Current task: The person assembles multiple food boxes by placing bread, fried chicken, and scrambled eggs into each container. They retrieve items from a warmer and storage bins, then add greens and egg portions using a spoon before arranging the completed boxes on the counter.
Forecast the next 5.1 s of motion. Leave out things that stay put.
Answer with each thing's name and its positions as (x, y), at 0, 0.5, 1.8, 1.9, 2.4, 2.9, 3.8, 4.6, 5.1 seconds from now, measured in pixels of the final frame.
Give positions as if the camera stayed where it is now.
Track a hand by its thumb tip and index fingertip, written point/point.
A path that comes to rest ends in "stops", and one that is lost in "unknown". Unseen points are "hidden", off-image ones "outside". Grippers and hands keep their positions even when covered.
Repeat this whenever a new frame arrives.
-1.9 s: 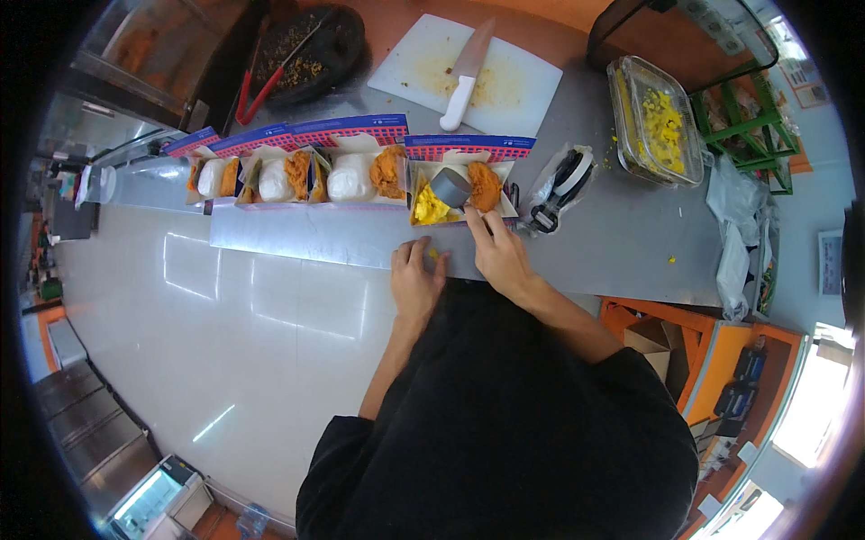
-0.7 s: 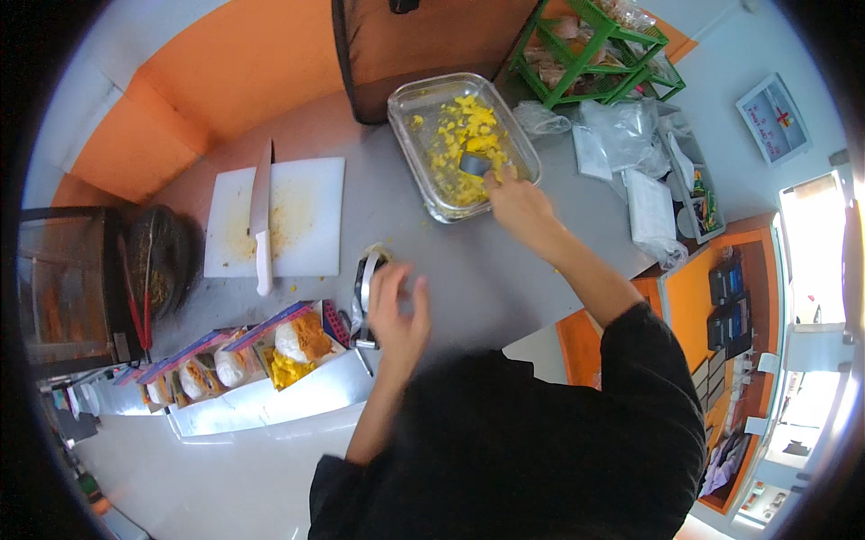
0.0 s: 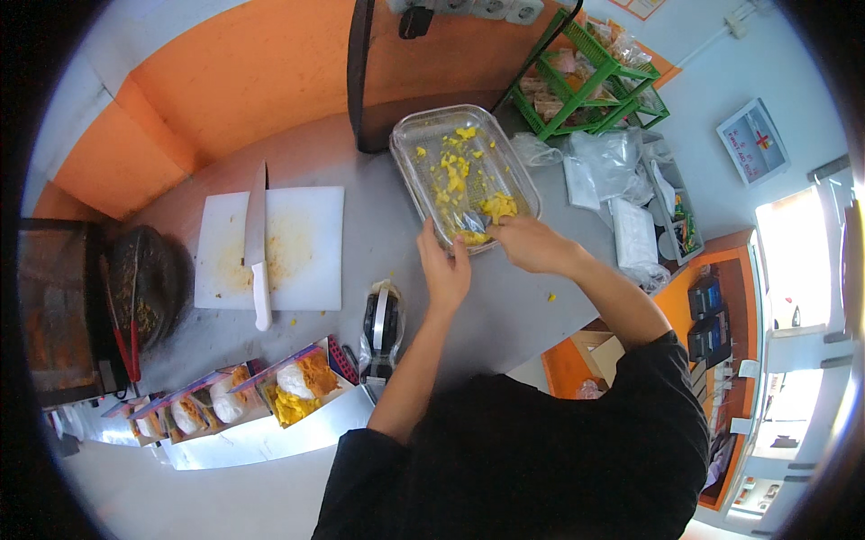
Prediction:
small grey measuring scoop: (474, 221) (451, 191) (466, 224) (465, 224) (452, 219) (461, 226) (464, 220) (487, 184) (263, 392)
left hand: (457, 238)/(430, 219) (455, 242)/(424, 217) (453, 242)/(442, 213) (452, 243)/(443, 214) (448, 245)/(432, 213) (452, 238)/(436, 208) (449, 229)/(445, 206) (456, 317)/(452, 292) (224, 437)/(220, 435)
right hand: (502, 242)/(496, 236) (482, 210)/(468, 198) (488, 217)/(479, 226) (489, 213)/(475, 218) (486, 235)/(469, 229) (485, 216)/(471, 221) (494, 220)/(477, 221) (522, 199)/(506, 189) (298, 385)/(284, 383)

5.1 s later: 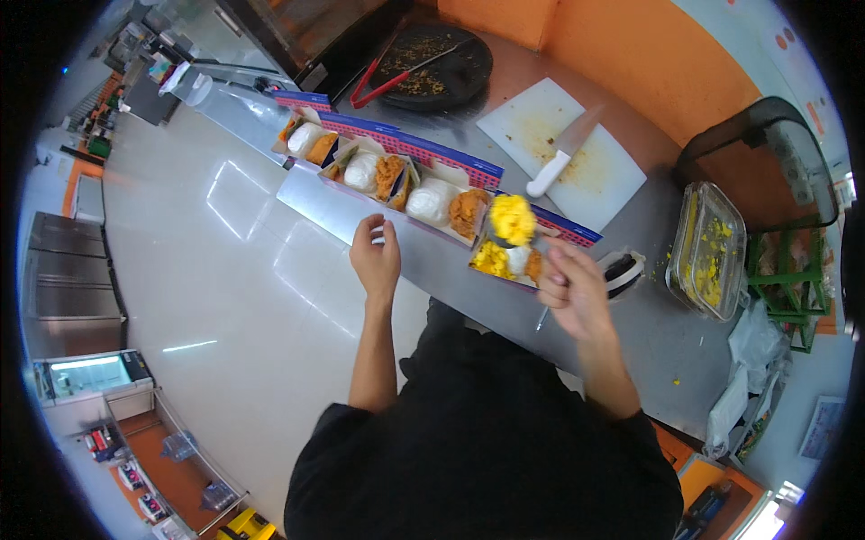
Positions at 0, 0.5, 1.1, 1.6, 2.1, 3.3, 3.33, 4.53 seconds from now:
small grey measuring scoop: (518, 225) (420, 199) (419, 208) (420, 201) (445, 194) (700, 282) (698, 281) (703, 286)
nearly empty metal tray with egg scraps: (707, 250) (707, 250) (707, 250) (707, 250) (707, 250) (714, 259) (717, 259) (751, 268)
left hand: (388, 219)/(383, 215) (397, 200)/(389, 206) (395, 206)/(391, 210) (396, 206)/(393, 206) (404, 202)/(398, 188) (671, 249)/(661, 235) (670, 250)/(661, 235) (688, 272)/(691, 260)
right hand: (558, 250)/(543, 238) (440, 214)/(434, 206) (428, 248)/(428, 224) (432, 249)/(429, 218) (449, 230)/(452, 206) (692, 317)/(699, 302) (690, 313)/(697, 299) (698, 323)/(709, 298)

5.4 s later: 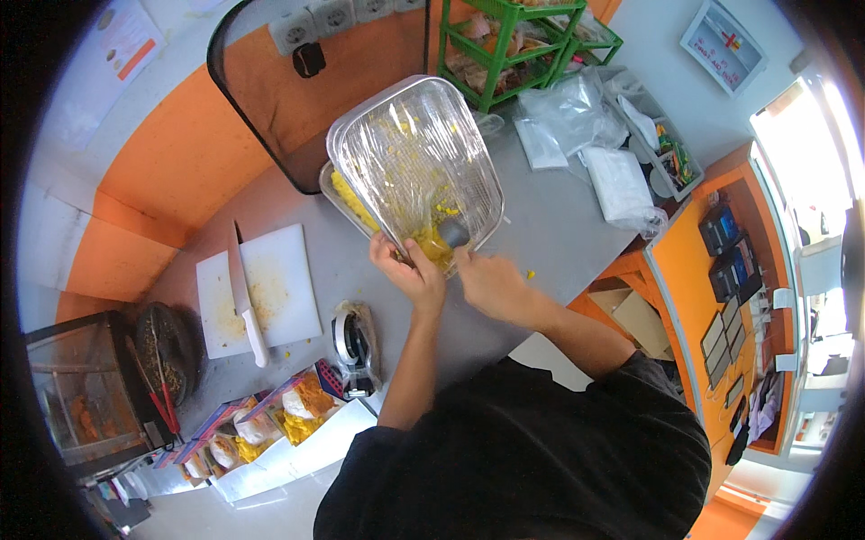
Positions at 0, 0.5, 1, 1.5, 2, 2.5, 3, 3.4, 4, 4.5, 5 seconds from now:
small grey measuring scoop: (454, 234) (424, 250) (423, 263) (433, 273) (536, 255) (563, 222) (283, 428) (221, 454) (212, 454) (232, 434) (451, 169)
nearly empty metal tray with egg scraps: (416, 170) (430, 195) (426, 200) (432, 211) (509, 233) (544, 219) stops
left hand: (409, 242)/(393, 237) (403, 248)/(389, 243) (387, 245)/(376, 243) (399, 255)/(386, 252) (477, 264)/(463, 263) (517, 269)/(502, 260) (269, 477)/(267, 475) (221, 458)/(214, 458) (220, 461)/(216, 458) (212, 491)/(206, 487) (447, 262)/(430, 239)
right hand: (469, 273)/(467, 258) (463, 251)/(446, 250) (463, 273)/(442, 261) (471, 258)/(452, 263) (575, 259)/(557, 254) (598, 237)/(582, 227) (311, 419)/(298, 414) (233, 452)/(228, 446) (241, 462)/(223, 455) (261, 457)/(252, 444) (448, 225)/(461, 203)

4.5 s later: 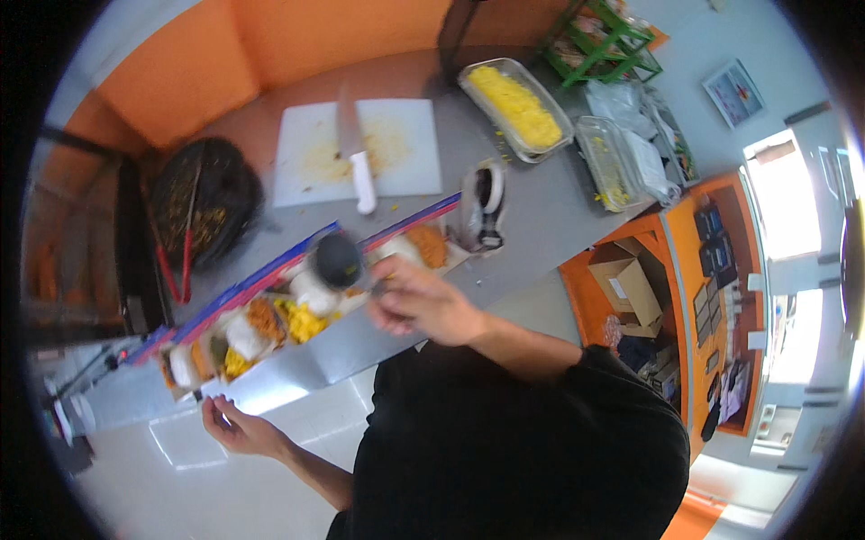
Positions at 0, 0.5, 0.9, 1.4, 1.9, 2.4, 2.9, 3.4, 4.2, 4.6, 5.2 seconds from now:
small grey measuring scoop: (341, 265) (553, 107) (520, 110) (517, 107) (524, 102) (527, 146) (525, 145) (520, 107) (538, 143) (513, 129) (506, 133)
left hand: (221, 399)/(210, 394) (556, 162)/(543, 144) (539, 158)/(523, 148) (539, 158)/(523, 150) (524, 166)/(518, 155) (525, 166)/(521, 155) (525, 167)/(522, 159) (524, 167)/(524, 155) (527, 165)/(524, 156) (528, 163)/(527, 156) (524, 176)/(521, 153)
right hand: (385, 297)/(369, 281) (543, 145)/(552, 134) (533, 149)/(534, 126) (530, 145)/(532, 122) (532, 137)/(536, 119) (544, 157)/(542, 158) (544, 153)/(540, 152) (533, 138)/(538, 125) (556, 148)/(554, 147) (532, 143)/(532, 141) (524, 147)/(523, 147)

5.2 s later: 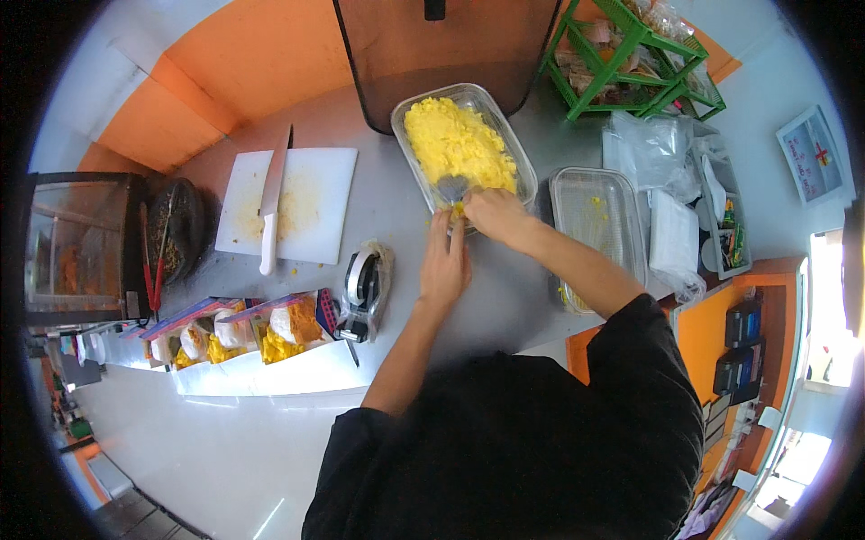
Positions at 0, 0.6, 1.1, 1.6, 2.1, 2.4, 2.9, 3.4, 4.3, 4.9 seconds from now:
small grey measuring scoop: (454, 189) (460, 208) (474, 205) (492, 191) (479, 160) (299, 240) (153, 368) (163, 349) (236, 254) (474, 199)
left hand: (461, 250)/(457, 222) (470, 257)/(450, 214) (474, 250)/(452, 205) (484, 218)/(460, 204) (494, 212)/(494, 201) (420, 355)/(421, 340) (160, 361)/(156, 362) (162, 359)/(162, 352) (158, 394)/(153, 387) (414, 286)/(415, 260)
right hand: (474, 210)/(478, 208) (478, 209)/(477, 225) (495, 205)/(489, 218) (514, 192)/(509, 203) (506, 163)/(499, 173) (322, 241)/(325, 261) (160, 363)/(163, 372) (173, 354)/(175, 348) (246, 303)/(252, 286) (496, 228)/(495, 218)

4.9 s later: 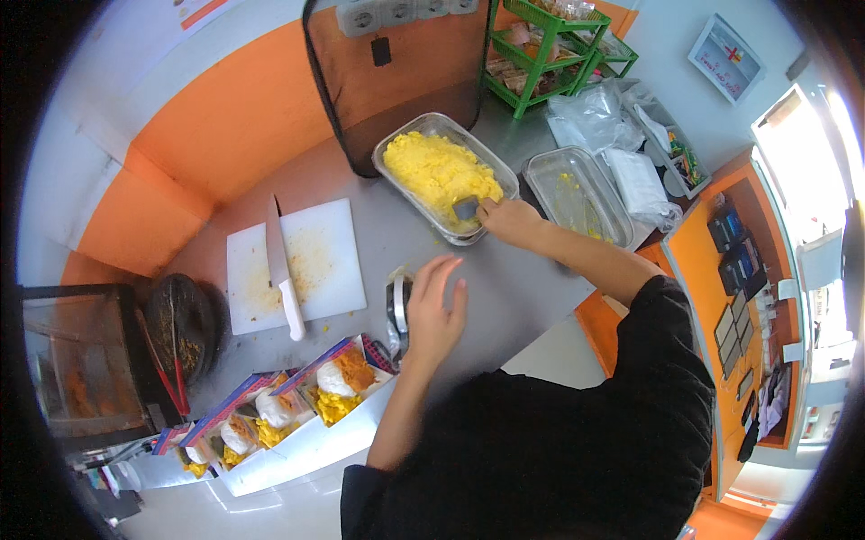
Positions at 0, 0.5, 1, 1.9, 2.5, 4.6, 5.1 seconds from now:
small grey measuring scoop: (468, 208) (458, 198) (466, 219) (405, 231) (190, 450) (303, 368) (463, 213)
left hand: (459, 286)/(453, 263) (478, 265)/(461, 231) (481, 268)/(460, 229) (486, 338)/(473, 304) (236, 505)/(233, 499) (226, 486)/(221, 480) (181, 162)/(155, 132)
right hand: (495, 226)/(491, 218) (487, 224)/(482, 211) (485, 216)/(486, 226) (449, 233)/(433, 232) (202, 453)/(201, 447) (335, 397)/(327, 392) (467, 222)/(469, 223)

